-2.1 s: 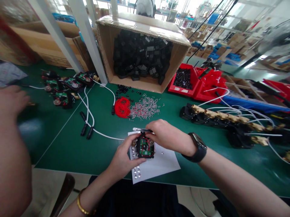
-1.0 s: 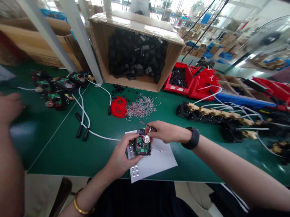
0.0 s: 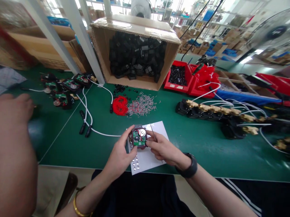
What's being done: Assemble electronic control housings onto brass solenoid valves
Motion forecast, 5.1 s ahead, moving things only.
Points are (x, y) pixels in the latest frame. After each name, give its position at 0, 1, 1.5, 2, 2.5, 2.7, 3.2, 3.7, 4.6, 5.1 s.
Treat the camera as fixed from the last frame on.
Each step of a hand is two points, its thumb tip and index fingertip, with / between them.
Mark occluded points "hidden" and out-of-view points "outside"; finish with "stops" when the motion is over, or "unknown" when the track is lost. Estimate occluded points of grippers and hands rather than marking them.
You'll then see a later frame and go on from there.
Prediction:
brass valve with black control housing and white cable: (139, 137) (139, 138) (140, 137) (138, 137) (135, 140) (135, 139) (138, 141) (140, 140) (141, 141) (137, 143)
black tweezers: (154, 135) (141, 88) (154, 107) (143, 143) (137, 149) (137, 146) (140, 139) (158, 121) (159, 140) (156, 145)
left hand: (136, 146)/(134, 126) (135, 148)/(134, 128) (138, 146)/(135, 126) (139, 148)/(138, 129) (141, 154)/(137, 129) (140, 152)/(136, 129) (141, 152)/(138, 129) (139, 148)/(136, 130) (140, 150)/(137, 132) (145, 155)/(132, 127)
right hand: (144, 143)/(140, 132) (143, 95)/(141, 95) (143, 111)/(140, 112) (146, 140)/(138, 140) (139, 142)/(137, 139) (139, 140)/(139, 141) (143, 139)/(138, 139) (145, 127)/(146, 127) (147, 150)/(141, 143) (144, 151)/(139, 144)

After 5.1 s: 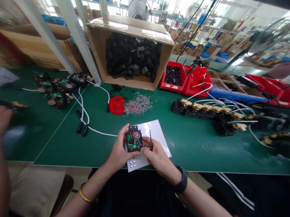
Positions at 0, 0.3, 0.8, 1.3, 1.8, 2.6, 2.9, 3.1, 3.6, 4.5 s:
brass valve with black control housing and white cable: (133, 140) (114, 151) (122, 160) (119, 158) (124, 137) (116, 159) (121, 162) (120, 163) (120, 162) (126, 136)
black tweezers: (151, 142) (157, 147) (152, 141) (152, 142) (157, 138) (153, 142) (152, 143) (151, 143) (152, 142) (147, 136)
left hand: (141, 152)/(128, 125) (110, 155)/(121, 142) (121, 172)/(130, 144) (120, 172)/(128, 143) (130, 146)/(121, 127) (116, 174)/(123, 152) (121, 176)/(129, 143) (121, 176)/(128, 143) (120, 176)/(128, 144) (130, 146)/(121, 127)
right hand: (139, 147)/(135, 142) (164, 131)/(149, 146) (142, 139)/(143, 142) (141, 140)/(142, 143) (151, 135)/(151, 136) (145, 141)/(148, 142) (143, 140)/(144, 142) (143, 141)/(144, 143) (143, 141)/(145, 143) (141, 134)/(142, 135)

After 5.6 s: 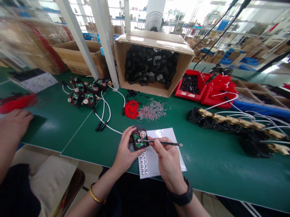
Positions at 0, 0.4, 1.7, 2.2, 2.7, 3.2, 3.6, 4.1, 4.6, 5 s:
brass valve with black control housing and white cable: (140, 139) (140, 138) (136, 138) (144, 141) (156, 146) (146, 140) (144, 138) (151, 137) (152, 144) (152, 144)
black tweezers: (163, 143) (164, 141) hidden (203, 137) (183, 138) (162, 140) (161, 139) (155, 148) (177, 115) (169, 109)
black plastic housing cover: hidden hidden (203, 151) (200, 148) (157, 144) (149, 138) (147, 138) (151, 144) (154, 150) (154, 150)
left hand: (144, 148)/(135, 128) (141, 144)/(141, 136) (143, 140)/(133, 128) (152, 145)/(144, 127) (160, 153)/(155, 131) (151, 147)/(142, 128) (145, 127)/(145, 122) (144, 141)/(146, 133) (156, 108)/(155, 108) (161, 109)/(159, 109)
right hand: (156, 140)/(157, 141) (154, 141)/(154, 141) (216, 157)/(214, 145) (201, 135)/(191, 135) (161, 139)/(156, 131) (151, 142)/(149, 136) (148, 144)/(149, 137) (159, 143)/(152, 136) (172, 121)/(172, 122) (169, 113)/(169, 114)

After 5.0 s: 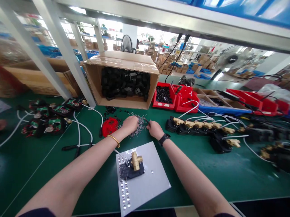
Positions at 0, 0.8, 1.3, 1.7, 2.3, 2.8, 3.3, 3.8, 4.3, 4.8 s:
black tweezers: (148, 122) (146, 156) (155, 161) (165, 167) (155, 174) (152, 176) (152, 185) (146, 181) (141, 177) (139, 180)
black plastic housing cover: (135, 173) (135, 173) (135, 173) (135, 173) (135, 173) (135, 173) (135, 173) (135, 173) (134, 175) (131, 178)
left hand: (141, 124)/(138, 123) (115, 163)/(115, 162) (124, 176)/(128, 176) (114, 169)/(115, 164) (126, 159)/(126, 155) (125, 161)/(126, 161) (124, 162)/(128, 164) (101, 150)/(105, 146) (120, 139)/(120, 141) (116, 187)/(118, 187)
right hand: (148, 127)/(149, 127) (145, 156)/(138, 158) (144, 171)/(139, 167) (148, 175)/(148, 171) (146, 174)/(146, 174) (147, 173)/(145, 172) (148, 179)/(145, 179) (148, 189)/(139, 182) (140, 177)/(138, 158) (136, 181)/(138, 163)

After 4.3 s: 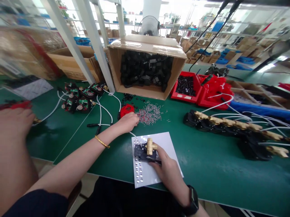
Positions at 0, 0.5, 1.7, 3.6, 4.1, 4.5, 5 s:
brass valve with black control housing and white cable: (147, 151) (145, 152) (146, 153) hidden hidden hidden (237, 154)
black tweezers: (154, 162) (152, 163) (154, 164) hidden hidden (133, 135) (158, 148)
brass valve with black control housing and white cable: hidden hidden hidden (77, 102) (56, 104) (113, 155) (143, 149)
left hand: (136, 124)/(136, 126) (132, 163)/(133, 164) (139, 157)/(134, 159) (89, 107)/(74, 101) (67, 110)/(45, 98) (107, 168)/(114, 130) (117, 158)/(115, 141)

